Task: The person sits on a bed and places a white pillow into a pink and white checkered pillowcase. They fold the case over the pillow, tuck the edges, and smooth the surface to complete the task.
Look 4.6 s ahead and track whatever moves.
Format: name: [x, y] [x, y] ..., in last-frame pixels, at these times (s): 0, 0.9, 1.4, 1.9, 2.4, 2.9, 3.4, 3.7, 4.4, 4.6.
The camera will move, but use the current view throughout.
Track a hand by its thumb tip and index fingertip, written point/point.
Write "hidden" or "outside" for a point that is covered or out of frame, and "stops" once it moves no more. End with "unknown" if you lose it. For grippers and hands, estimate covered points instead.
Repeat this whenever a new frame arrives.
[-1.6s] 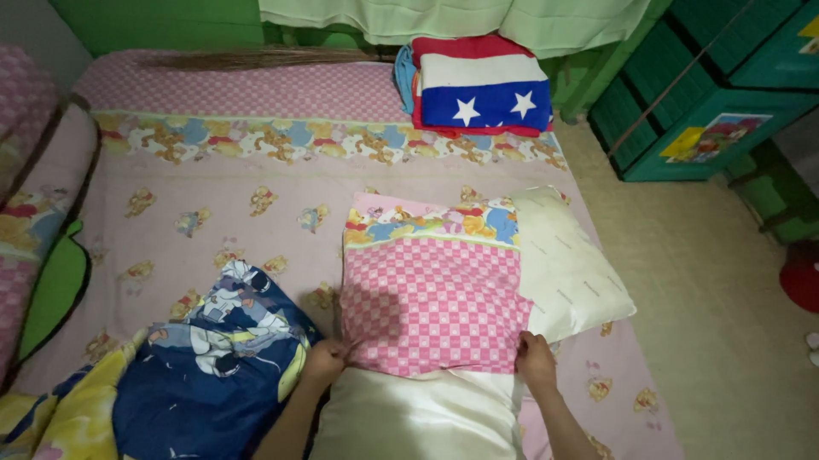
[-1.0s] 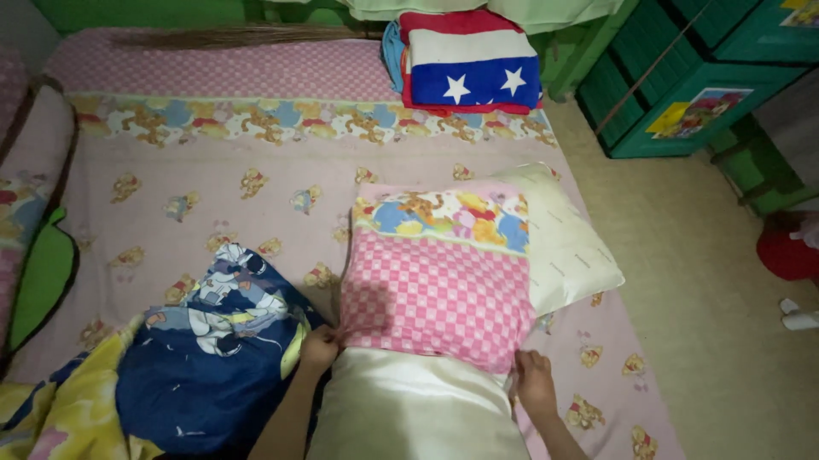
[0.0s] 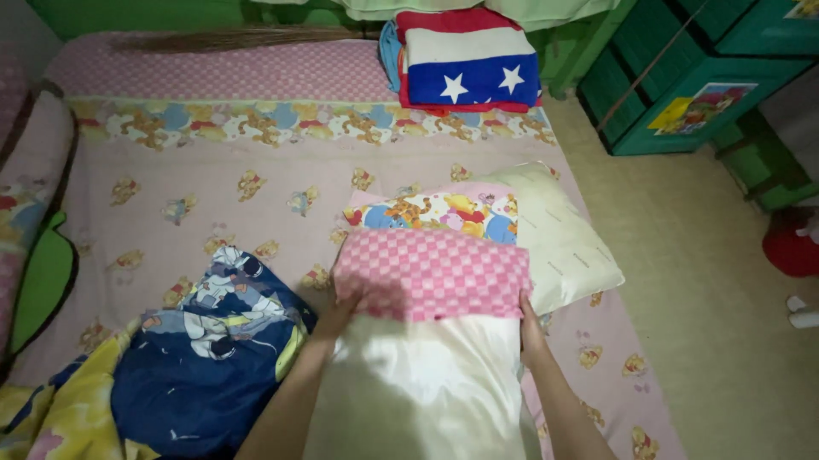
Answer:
pink checkered cartoon pillowcase: [433, 262] [426, 270] [423, 272] [418, 267] [421, 266] [419, 259] [420, 261] [423, 262] [420, 243] [417, 241]
white satin pillow: [422, 377] [415, 390] [412, 392] [419, 384] [425, 382] [420, 371] [423, 364] [417, 362] [401, 321] [399, 319]
left hand: [362, 295]/[349, 290] [342, 319]/[338, 316] [348, 323]/[330, 311] [442, 334]/[440, 292] [456, 343]/[440, 286] [458, 318]/[469, 289] [442, 316]/[462, 293] [440, 317]/[461, 299] [365, 243]/[359, 226] [350, 252]/[346, 245]
right hand: [529, 289]/[518, 293] [504, 339]/[507, 330] [506, 342]/[503, 341] [500, 321]/[503, 329] [490, 344]/[494, 307] [483, 323]/[484, 304] [478, 334]/[478, 319] [476, 340]/[479, 323] [468, 287]/[487, 257] [441, 285]/[469, 237]

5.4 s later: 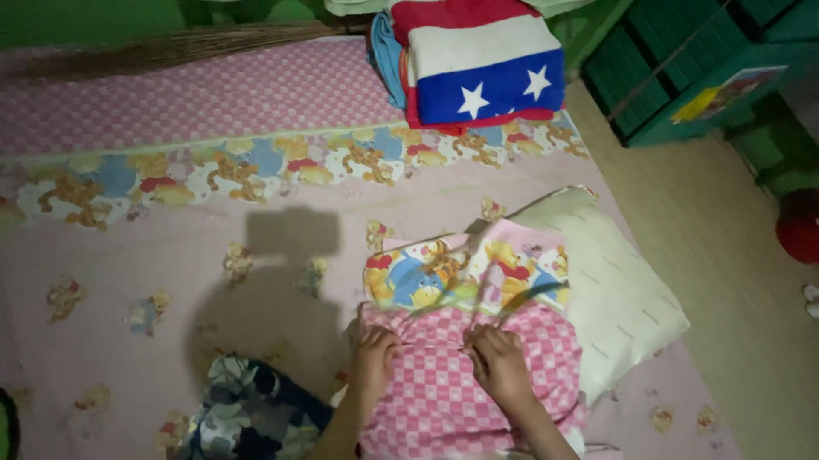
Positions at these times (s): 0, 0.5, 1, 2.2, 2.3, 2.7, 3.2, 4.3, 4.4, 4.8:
pink checkered cartoon pillowcase: [470, 344] [484, 439] outside [481, 416] [482, 412] [486, 414] [484, 409] [480, 421] [479, 426] [489, 435]
white satin pillow: [480, 455] outside outside outside outside outside outside outside outside outside
left hand: [397, 350]/[399, 349] outside outside/[386, 457] outside/[368, 455] outside outside [392, 434]/[378, 415] outside outside [393, 447]/[381, 438]
right hand: [467, 350]/[466, 342] outside outside outside/[578, 459] outside outside [586, 437]/[594, 423] outside outside outside/[592, 439]

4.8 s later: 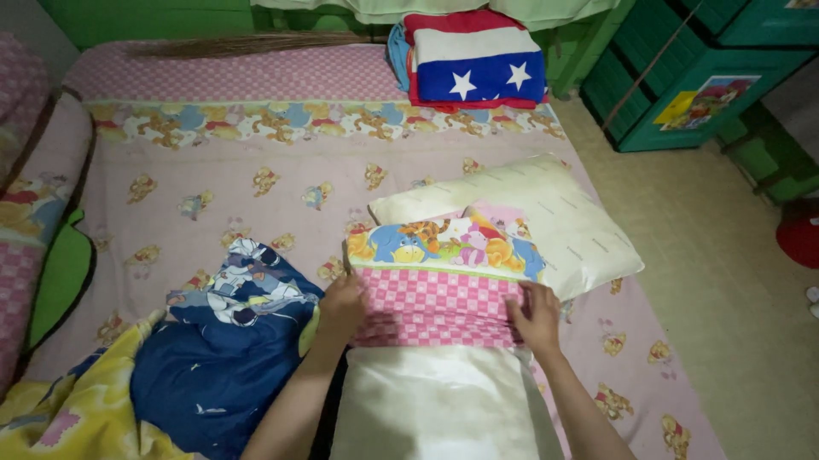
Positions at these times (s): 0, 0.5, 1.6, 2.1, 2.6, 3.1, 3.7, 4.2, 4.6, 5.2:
pink checkered cartoon pillowcase: [442, 281] [436, 287] [440, 287] [443, 290] [441, 289] [441, 297] [436, 286] [437, 299] [440, 301] [446, 259]
white satin pillow: [438, 395] [441, 385] [434, 401] [432, 377] [431, 374] [435, 387] [430, 382] [436, 391] [437, 398] [439, 361]
left hand: [369, 290]/[360, 285] [394, 286]/[389, 288] [357, 298]/[357, 295] [351, 275]/[354, 276] [353, 299]/[349, 304] [347, 339]/[346, 341] [352, 290]/[346, 280] [347, 324]/[348, 323] [350, 341]/[350, 341] [354, 276]/[350, 268]
right hand: [507, 302]/[521, 286] [482, 286]/[482, 286] [497, 312]/[500, 309] [533, 286]/[540, 286] [535, 294]/[526, 307] [532, 318]/[528, 328] [527, 301]/[528, 300] [526, 333]/[525, 335] [532, 327]/[529, 331] [523, 287]/[539, 292]

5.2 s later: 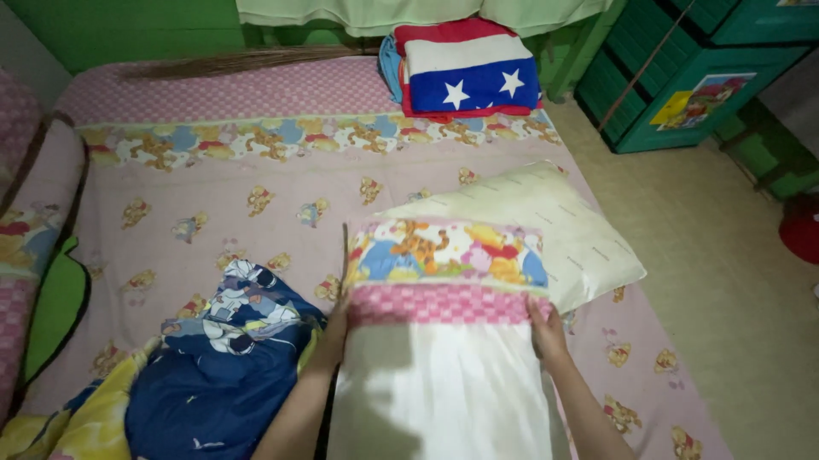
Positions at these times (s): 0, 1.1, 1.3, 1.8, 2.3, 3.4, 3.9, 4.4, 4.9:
pink checkered cartoon pillowcase: [445, 271] [434, 282] [437, 282] [434, 283] [434, 227] [426, 256] [428, 272] [433, 277] [438, 262]
white satin pillow: [443, 377] [437, 406] [440, 408] [435, 402] [433, 333] [424, 370] [426, 407] [429, 425] [442, 395]
left hand: [351, 292]/[348, 283] [356, 335]/[357, 326] [361, 341]/[363, 332] [367, 347]/[355, 324] [342, 254]/[350, 244] [365, 327]/[345, 316] [341, 336]/[337, 318] [347, 354]/[341, 343] [381, 326]/[364, 311]
right hand: [526, 297]/[542, 300] [518, 342]/[520, 310] [518, 346]/[515, 320] [511, 351]/[529, 322] [510, 279]/[515, 282] [493, 331]/[505, 314] [513, 356]/[514, 338] [516, 370]/[520, 347] [525, 335]/[537, 325]

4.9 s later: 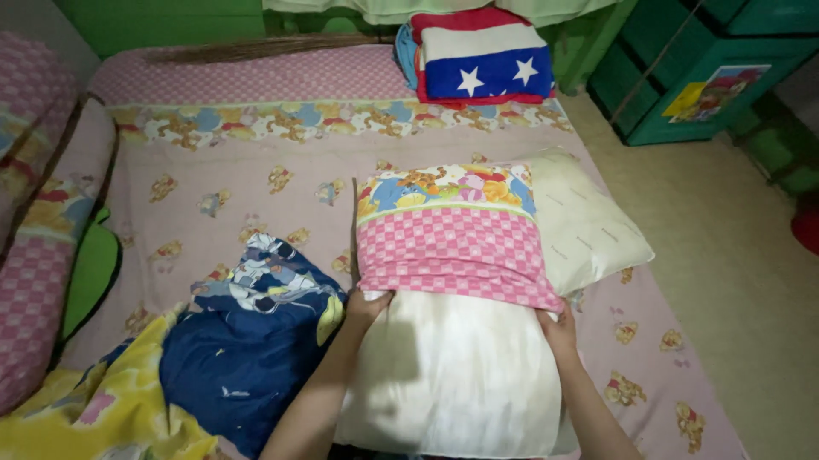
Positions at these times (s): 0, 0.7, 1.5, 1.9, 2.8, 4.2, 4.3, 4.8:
pink checkered cartoon pillowcase: [450, 236] [484, 218] [491, 231] [483, 234] [491, 233] [484, 234] [484, 231] [489, 223]
white satin pillow: [452, 360] [461, 330] [463, 355] [467, 358] [480, 357] [474, 354] [474, 350] [487, 336]
left hand: [396, 294]/[379, 282] [420, 275]/[405, 250] [418, 322]/[395, 293] [433, 345]/[409, 300] [422, 302]/[397, 278] [394, 307]/[393, 294] [394, 310]/[394, 302] [385, 322]/[389, 315]
right hand: [532, 307]/[544, 298] [561, 290]/[567, 291] [441, 284]/[432, 262] [430, 280]/[415, 261] [423, 308]/[418, 293] [395, 396]/[382, 328] [403, 381]/[389, 321] [421, 330]/[415, 285]

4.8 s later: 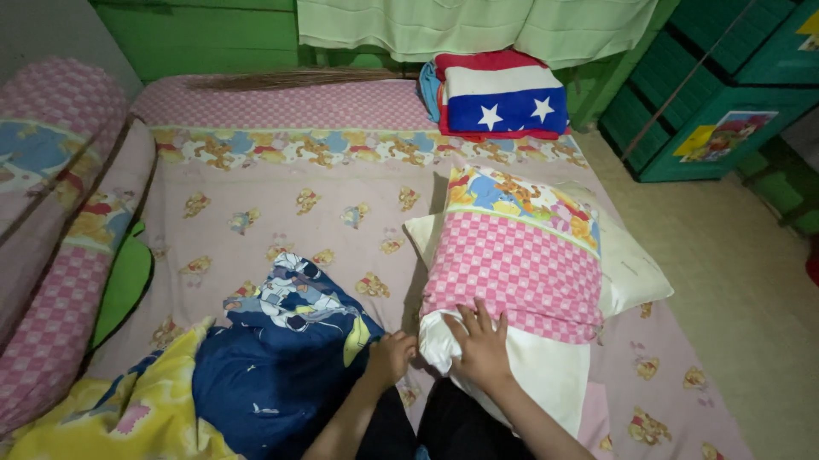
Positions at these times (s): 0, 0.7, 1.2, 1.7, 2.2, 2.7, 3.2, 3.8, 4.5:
pink checkered cartoon pillowcase: [517, 256] [509, 253] [512, 255] [511, 249] [487, 213] [482, 211] [485, 213] [487, 223] [488, 223]
white satin pillow: [517, 369] [501, 365] [492, 366] [487, 350] [451, 288] [451, 285] [448, 284] [447, 297] [445, 297]
left hand: [412, 350]/[415, 343] [393, 353]/[393, 344] [470, 345]/[472, 333] [452, 359]/[476, 316] [481, 337]/[484, 298] [482, 344]/[507, 302] [487, 322]/[507, 282] [496, 342]/[505, 304] [480, 350]/[489, 327]
right hand: [451, 360]/[447, 314] [426, 368]/[438, 320] [525, 345]/[540, 330] [549, 333]/[572, 320] [534, 281]/[545, 269] [536, 267]/[538, 263] [533, 285]/[535, 271] [526, 301]/[531, 295] [500, 282]/[505, 273]

